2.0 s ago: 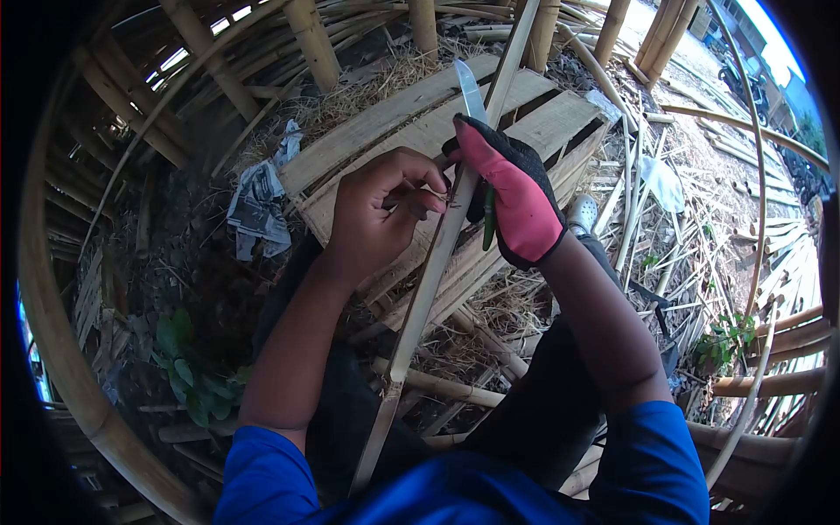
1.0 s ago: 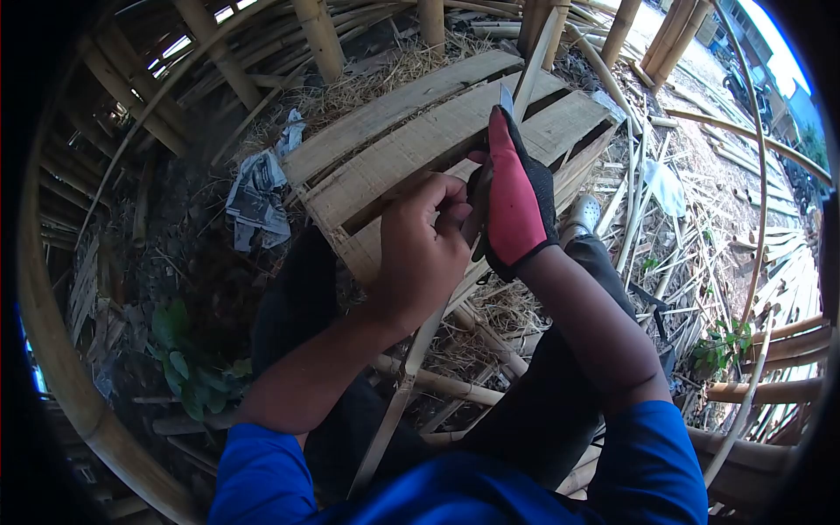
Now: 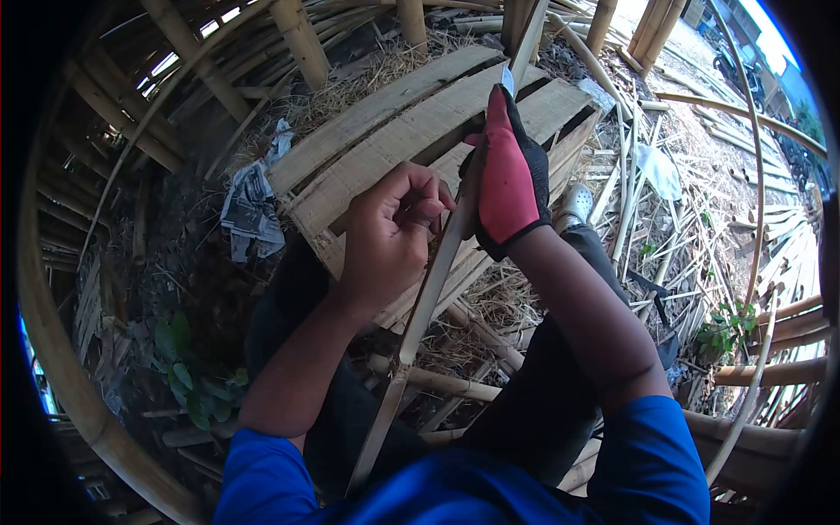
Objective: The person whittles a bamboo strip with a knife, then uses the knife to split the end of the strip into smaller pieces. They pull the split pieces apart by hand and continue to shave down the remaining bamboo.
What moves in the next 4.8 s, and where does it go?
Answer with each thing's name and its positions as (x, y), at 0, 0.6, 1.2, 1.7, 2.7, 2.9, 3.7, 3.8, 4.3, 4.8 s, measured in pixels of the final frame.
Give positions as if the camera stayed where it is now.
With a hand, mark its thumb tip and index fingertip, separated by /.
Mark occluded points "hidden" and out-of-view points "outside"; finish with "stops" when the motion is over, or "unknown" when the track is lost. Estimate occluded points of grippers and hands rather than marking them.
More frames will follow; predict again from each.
long bamboo strip: (449, 245) (457, 237) (430, 236) (422, 237) (420, 238) (419, 238) (420, 238) (421, 236) (451, 208) (507, 192)
green-handled knife: (508, 88) (543, 82) (499, 76) (481, 85) (473, 90) (473, 89) (470, 93) (472, 95) (514, 78) (574, 72)
left hand: (438, 193)/(435, 198) (426, 234)/(416, 233) (412, 169)/(424, 158) (429, 174)/(436, 168) (415, 184)/(423, 177) (418, 187)/(425, 180) (409, 190)/(420, 185) (408, 189)/(419, 185) (443, 197)/(432, 211) (482, 207)/(471, 210)
right hand: (497, 96)/(466, 125) (533, 78)/(510, 100) (497, 78)/(467, 102) (480, 89)/(452, 135) (469, 95)/(448, 145) (471, 94)/(448, 143) (469, 101)/(446, 153) (469, 100)/(446, 151) (508, 76)/(479, 119) (547, 78)/(532, 80)

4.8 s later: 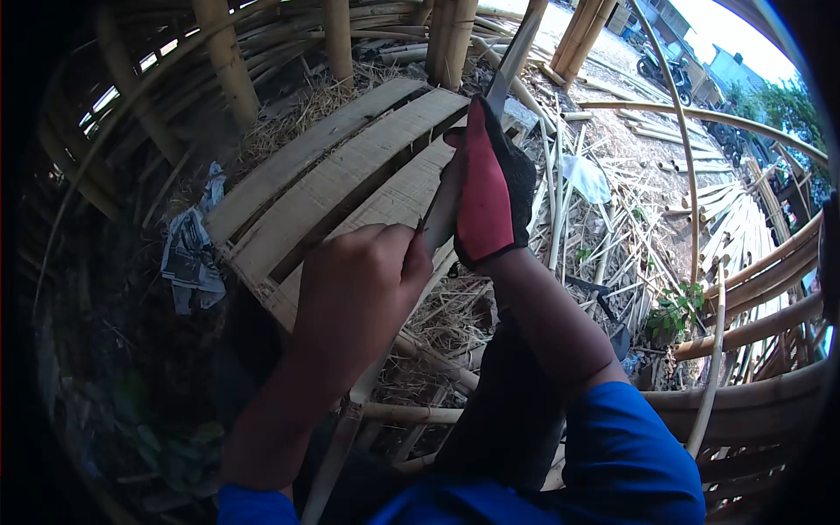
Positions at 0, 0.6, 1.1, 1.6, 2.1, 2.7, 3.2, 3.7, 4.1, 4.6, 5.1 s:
long bamboo strip: (437, 226) (434, 226) (410, 269) (400, 274) (401, 279) (400, 286) (389, 293) (385, 297) (404, 265) (407, 258) (352, 255)
green-handled knife: (496, 102) (492, 106) (490, 110) (477, 110) (482, 105) (486, 110) (473, 114) (461, 120) (486, 109) (489, 98) (504, 117)
left hand: (415, 244)/(405, 247) (416, 234)/(397, 252) (398, 234)/(407, 225) (364, 237)/(393, 229) (382, 242)/(391, 237) (375, 254)/(399, 242) (370, 254)/(396, 242) (369, 243)/(383, 241) (355, 270)/(377, 268) (415, 274)/(419, 313) (339, 297)/(349, 319)
right hand: (470, 112)/(456, 113) (453, 139)/(459, 110) (467, 120)/(443, 135) (461, 120)/(437, 134) (463, 122)/(443, 125) (472, 118)/(443, 132) (451, 124)/(439, 128) (438, 130)/(427, 136) (468, 113)/(448, 130) (483, 101)/(451, 108) (509, 106)/(469, 126)

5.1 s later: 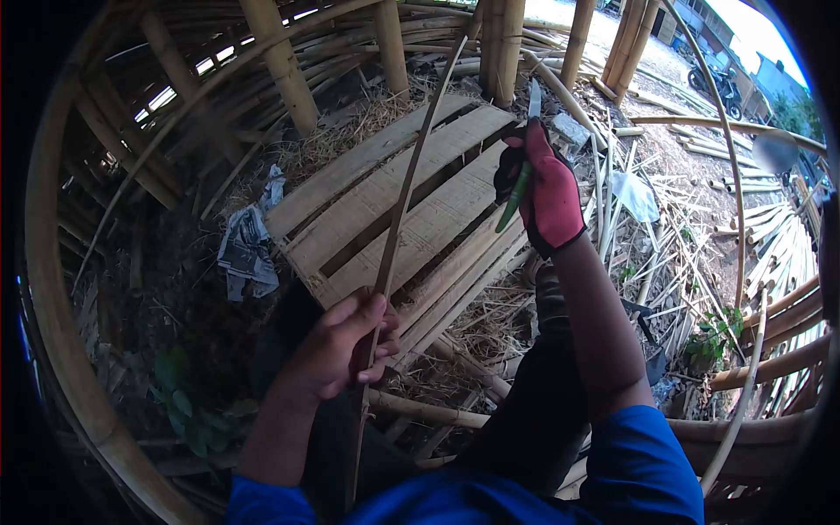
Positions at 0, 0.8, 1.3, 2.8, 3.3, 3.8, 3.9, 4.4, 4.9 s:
long bamboo strip: (390, 252) (359, 278) (349, 280) (333, 283) (330, 274) (350, 282) (360, 286) (391, 290) (403, 298)
green-handled knife: (532, 134) (383, 311) (402, 299) (385, 314) (382, 304) (393, 212) (403, 194) (430, 190) (431, 202)
left hand: (375, 287)/(383, 307) (356, 293)/(364, 294) (350, 297)/(354, 289) (325, 333)/(343, 281) (287, 318)/(345, 282) (344, 297)/(364, 297) (357, 305)/(375, 316) (378, 311)/(390, 343) (392, 332)/(395, 361)
right hand: (535, 124)/(500, 143) (401, 304)/(384, 292) (433, 300)/(430, 295) (409, 319)/(398, 298) (407, 317)/(398, 296) (401, 239)/(404, 226) (408, 213)/(411, 211) (427, 173)/(438, 194) (439, 178)/(464, 208)

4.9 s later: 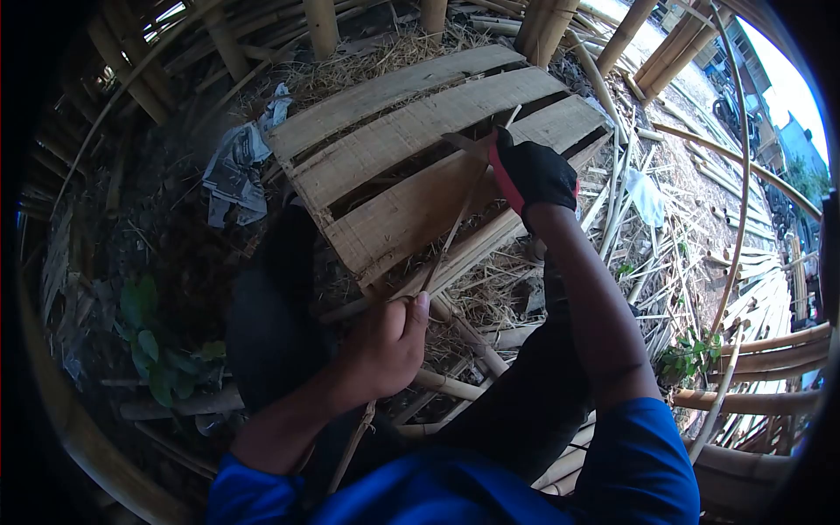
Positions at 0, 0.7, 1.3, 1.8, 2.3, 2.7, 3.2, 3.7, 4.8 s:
long bamboo strip: (442, 255) (432, 265) (432, 261) (433, 259) (426, 263) (433, 257) (436, 258) (432, 264) (419, 254)
green-handled knife: (480, 151) (463, 168) (457, 182) (453, 193) (435, 208) (472, 184) (482, 179) (475, 191) (559, 124)
left hand: (427, 294)/(418, 327) (421, 289)/(412, 326) (419, 289)/(411, 324) (419, 285)/(412, 317) (410, 282)/(407, 313) (418, 281)/(413, 318) (417, 280)/(412, 317) (414, 285)/(411, 319) (407, 271)/(408, 310)
right hand: (500, 128)/(511, 167) (489, 144)/(502, 180) (487, 153)/(503, 193) (481, 159)/(495, 191) (470, 182)/(481, 203) (489, 165)/(498, 198) (501, 169)/(505, 173) (496, 177)/(499, 177) (556, 130)/(545, 137)

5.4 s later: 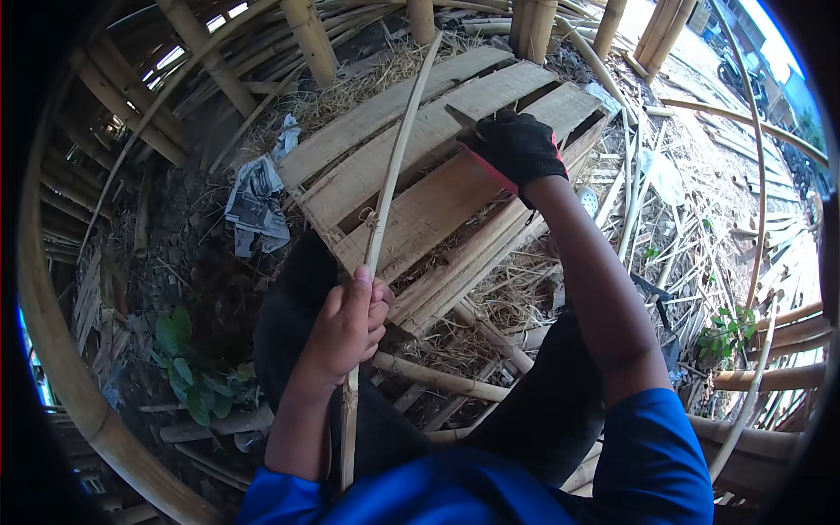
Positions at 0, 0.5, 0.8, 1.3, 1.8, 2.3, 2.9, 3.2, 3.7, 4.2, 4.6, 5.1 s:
long bamboo strip: (374, 247) (388, 254) (382, 255) (389, 255) (396, 253) (390, 255) (404, 274) (383, 267) (363, 289) (347, 293) (351, 303) (337, 285)
left hand: (364, 261)/(382, 300) (383, 275)/(391, 306) (378, 275)/(387, 309) (389, 281)/(387, 301) (395, 284)/(395, 307) (385, 280)/(386, 319) (390, 279)/(400, 331) (346, 218)/(395, 237) (375, 189)/(385, 219) (355, 197)/(368, 219) (362, 193)/(376, 221) (335, 170)/(348, 198)
right hand: (461, 134)/(484, 130) (407, 240)/(382, 201) (406, 241)/(385, 213) (390, 227)/(398, 214) (409, 229)/(403, 220) (408, 227)/(406, 228) (420, 269)/(416, 246) (404, 304)/(393, 279) (380, 282)/(380, 267) (381, 209)/(386, 238) (378, 302)/(359, 293) (410, 387)/(407, 377)

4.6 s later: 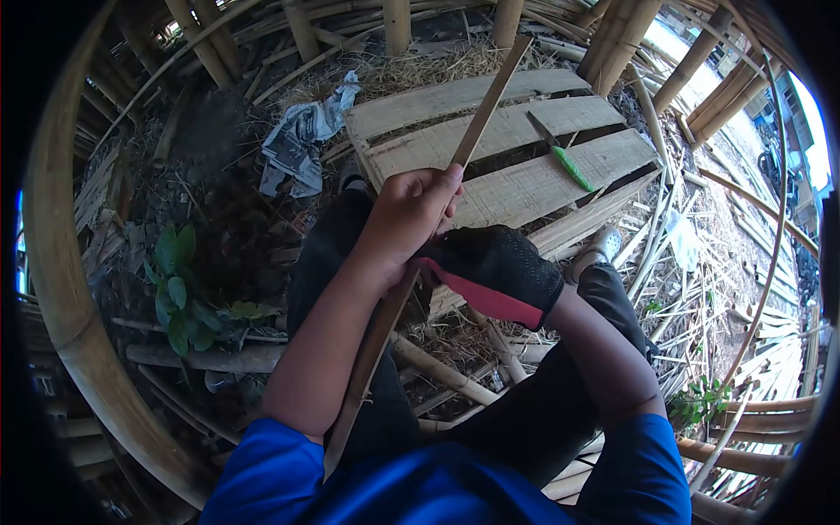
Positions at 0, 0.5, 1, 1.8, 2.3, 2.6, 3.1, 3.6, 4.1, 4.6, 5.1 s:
long bamboo strip: (412, 268) (399, 246) (408, 251) (425, 248) (406, 267) (429, 261) (494, 265) (506, 266) (502, 269) (533, 278) (533, 274)
green-handled knife: (556, 150) (556, 150) (556, 150) (558, 150) (599, 114) (524, 148) (574, 133) (584, 143) (581, 145) (647, 130) (659, 135)
left hand: (458, 165)/(461, 196) (437, 134)/(437, 165) (446, 152)/(452, 176) (451, 155)/(500, 182) (455, 149)/(489, 166) (472, 169)/(486, 175) (480, 273)/(487, 247) (472, 276)/(486, 257) (468, 284)/(473, 273) (507, 297)/(511, 342) (496, 292)/(494, 327)
right hand: (440, 273)/(422, 260) (439, 366)/(439, 355) (470, 236)/(472, 203) (562, 154)/(572, 161) (580, 122)/(573, 149) (535, 152)/(486, 167) (576, 137)/(544, 135) (589, 149)/(555, 142) (584, 154)/(553, 147) (657, 135)/(624, 130) (664, 136)/(651, 137)

